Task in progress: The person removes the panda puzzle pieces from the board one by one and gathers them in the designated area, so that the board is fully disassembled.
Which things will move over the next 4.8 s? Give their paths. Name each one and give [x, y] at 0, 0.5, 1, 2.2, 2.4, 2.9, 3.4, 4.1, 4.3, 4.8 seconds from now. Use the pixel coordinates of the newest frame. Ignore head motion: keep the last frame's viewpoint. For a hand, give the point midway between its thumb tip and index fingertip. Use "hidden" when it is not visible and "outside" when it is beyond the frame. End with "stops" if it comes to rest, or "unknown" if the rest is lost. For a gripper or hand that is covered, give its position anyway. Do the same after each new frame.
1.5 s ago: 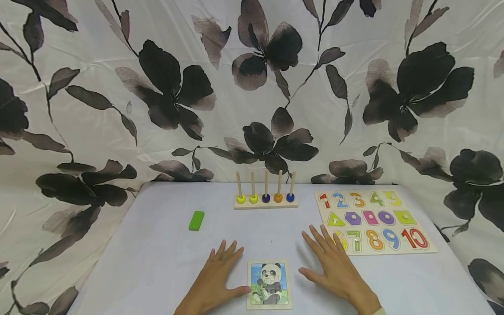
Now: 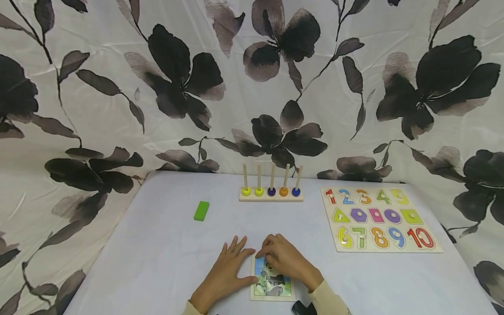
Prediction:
blue sky corner puzzle piece: [260, 263] [260, 263] [260, 263] [261, 262] [261, 262] [261, 262] [273, 251] [309, 264] stops
right hand: [254, 255] [255, 252] [254, 252] [254, 257] [254, 256] [255, 255] [271, 245] [303, 255] stops

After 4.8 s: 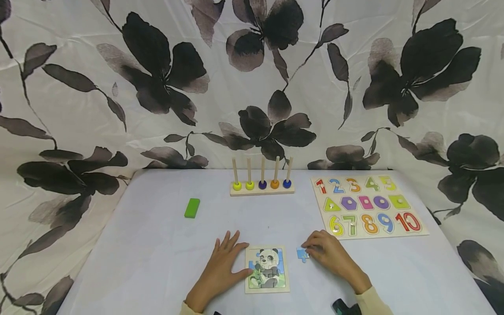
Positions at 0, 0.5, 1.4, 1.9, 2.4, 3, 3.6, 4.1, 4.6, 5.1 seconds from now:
panda face puzzle piece: [267, 255] [267, 255] [267, 255] [266, 254] [266, 254] [268, 250] [313, 243] [322, 253] stops
right hand: [296, 248] [289, 246] [249, 256] [250, 255] [255, 251] [261, 244] [306, 236] [315, 244] stops

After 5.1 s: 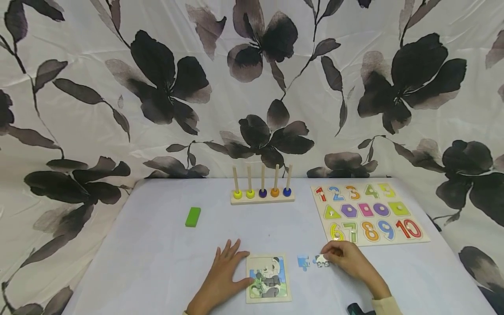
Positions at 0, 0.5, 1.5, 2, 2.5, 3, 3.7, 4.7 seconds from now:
panda ear corner puzzle piece: [279, 263] [279, 263] [279, 263] [278, 262] [277, 263] [277, 262] [276, 260] [338, 257]
right hand: [315, 253] [314, 252] [267, 266] [265, 267] [265, 268] [269, 258] [271, 255] [330, 248]

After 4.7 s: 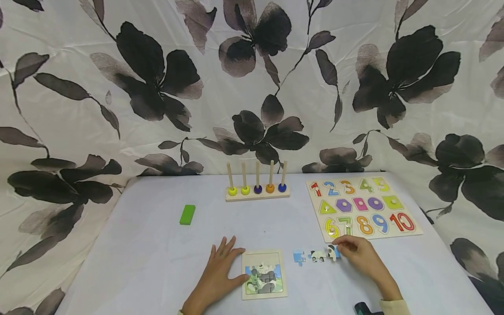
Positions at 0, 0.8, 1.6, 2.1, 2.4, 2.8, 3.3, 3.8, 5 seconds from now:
right hand: [325, 244] [327, 245] [315, 244] [255, 256] [247, 263] [247, 267] [247, 266] [248, 264] [247, 262]

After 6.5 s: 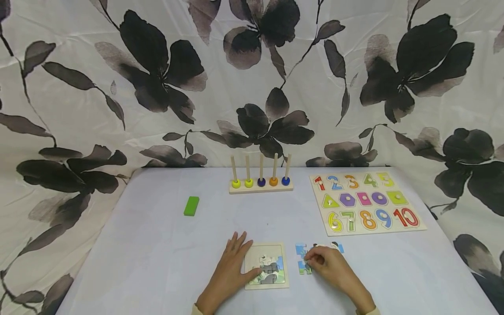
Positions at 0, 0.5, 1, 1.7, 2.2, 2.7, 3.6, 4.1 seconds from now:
right hand: [298, 259] [299, 259] [280, 252] [259, 255] stops

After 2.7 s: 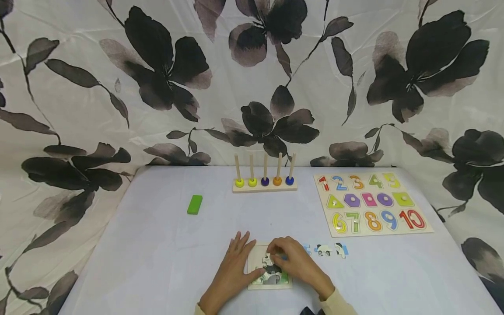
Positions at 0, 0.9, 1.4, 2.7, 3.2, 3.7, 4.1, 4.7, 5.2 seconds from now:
panda torso puzzle piece: [269, 263] [269, 261] [269, 262] [270, 263] [270, 264] [270, 264] [270, 263] [270, 262] [303, 252]
right hand: [261, 253] [260, 252] [261, 253] [262, 251] [267, 255] [264, 253] [263, 252] [261, 256] [295, 244]

